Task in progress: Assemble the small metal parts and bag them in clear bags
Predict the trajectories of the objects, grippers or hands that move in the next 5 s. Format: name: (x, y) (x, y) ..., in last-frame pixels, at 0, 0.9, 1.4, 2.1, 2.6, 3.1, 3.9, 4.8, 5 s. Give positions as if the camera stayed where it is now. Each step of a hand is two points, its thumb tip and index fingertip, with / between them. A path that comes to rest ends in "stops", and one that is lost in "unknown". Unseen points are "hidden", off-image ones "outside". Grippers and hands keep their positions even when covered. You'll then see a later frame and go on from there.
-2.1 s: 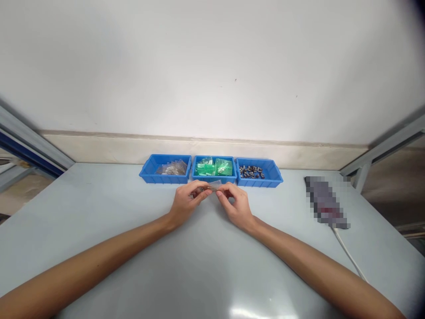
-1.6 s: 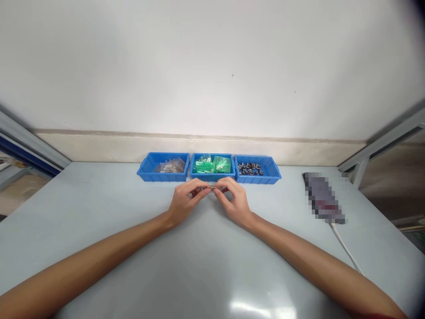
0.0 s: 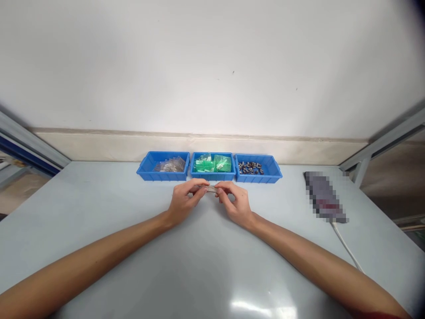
small clear bag with metal parts: (212, 190) (212, 190) (212, 192) (176, 154) (176, 165) hidden hidden hidden hidden
small clear bag with metal parts: hidden hidden hidden (182, 196) (182, 196) (194, 191) (212, 184) (212, 187) (212, 188)
left hand: (205, 188)/(208, 187) (209, 191)/(210, 188) (207, 190)/(209, 189) (175, 151)/(175, 149) (172, 164)/(167, 165) (179, 196)/(178, 202) (209, 188)/(210, 188) (209, 191)/(209, 188) (208, 192)/(210, 190)

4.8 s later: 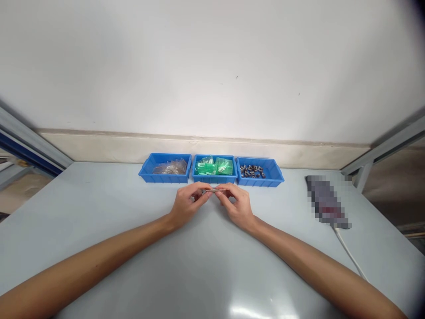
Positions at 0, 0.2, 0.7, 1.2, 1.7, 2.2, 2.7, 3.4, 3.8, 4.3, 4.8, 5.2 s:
right hand: (219, 193)/(215, 191) (219, 193)/(214, 193) (220, 195)/(217, 195) (220, 194)/(217, 193) (219, 195)/(216, 193) (221, 196)/(216, 198) (219, 196)/(217, 195) (221, 193)/(220, 200) (220, 194)/(218, 198) (224, 193)/(219, 183) (216, 197)/(215, 192) (216, 198)/(214, 194)

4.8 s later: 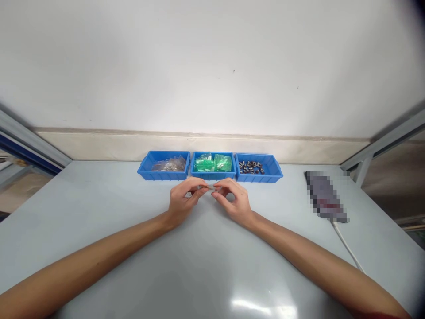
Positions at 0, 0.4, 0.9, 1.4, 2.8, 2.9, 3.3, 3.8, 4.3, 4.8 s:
small clear bag with metal parts: (211, 187) (210, 187) (212, 190) (212, 189) (213, 190) (212, 190) (213, 186) (214, 189) (196, 167) (174, 164)
left hand: (205, 188)/(206, 186) (206, 188)/(205, 183) (208, 189)/(210, 187) (208, 190)/(208, 188) (208, 190)/(210, 188) (208, 190)/(210, 188) (210, 191)/(211, 186) (210, 191)/(210, 191) (188, 165)/(191, 164) (167, 153)/(165, 151)
right hand: (215, 193)/(214, 188) (215, 194)/(213, 191) (219, 191)/(217, 189) (217, 192)/(216, 190) (219, 192)/(216, 191) (217, 192)/(214, 191) (219, 189)/(216, 189) (219, 190)/(217, 192) (220, 188)/(215, 181) (220, 186)/(213, 184)

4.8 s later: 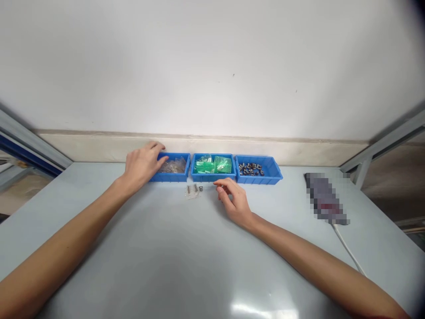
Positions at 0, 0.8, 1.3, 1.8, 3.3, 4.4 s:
small clear bag with metal parts: (193, 191) (195, 188) hidden hidden (212, 187) (214, 189)
left hand: (167, 156)/(165, 154) (193, 192)/(189, 194) (190, 194)/(193, 197) (191, 195)/(194, 198) (209, 189)/(208, 188) (211, 191)/(213, 193)

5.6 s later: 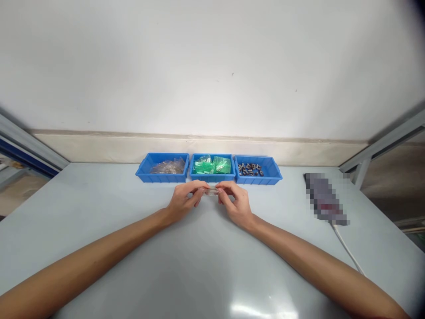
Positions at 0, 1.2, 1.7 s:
left hand: (204, 188)/(209, 189) (204, 192)/(209, 189) (205, 189)/(205, 178)

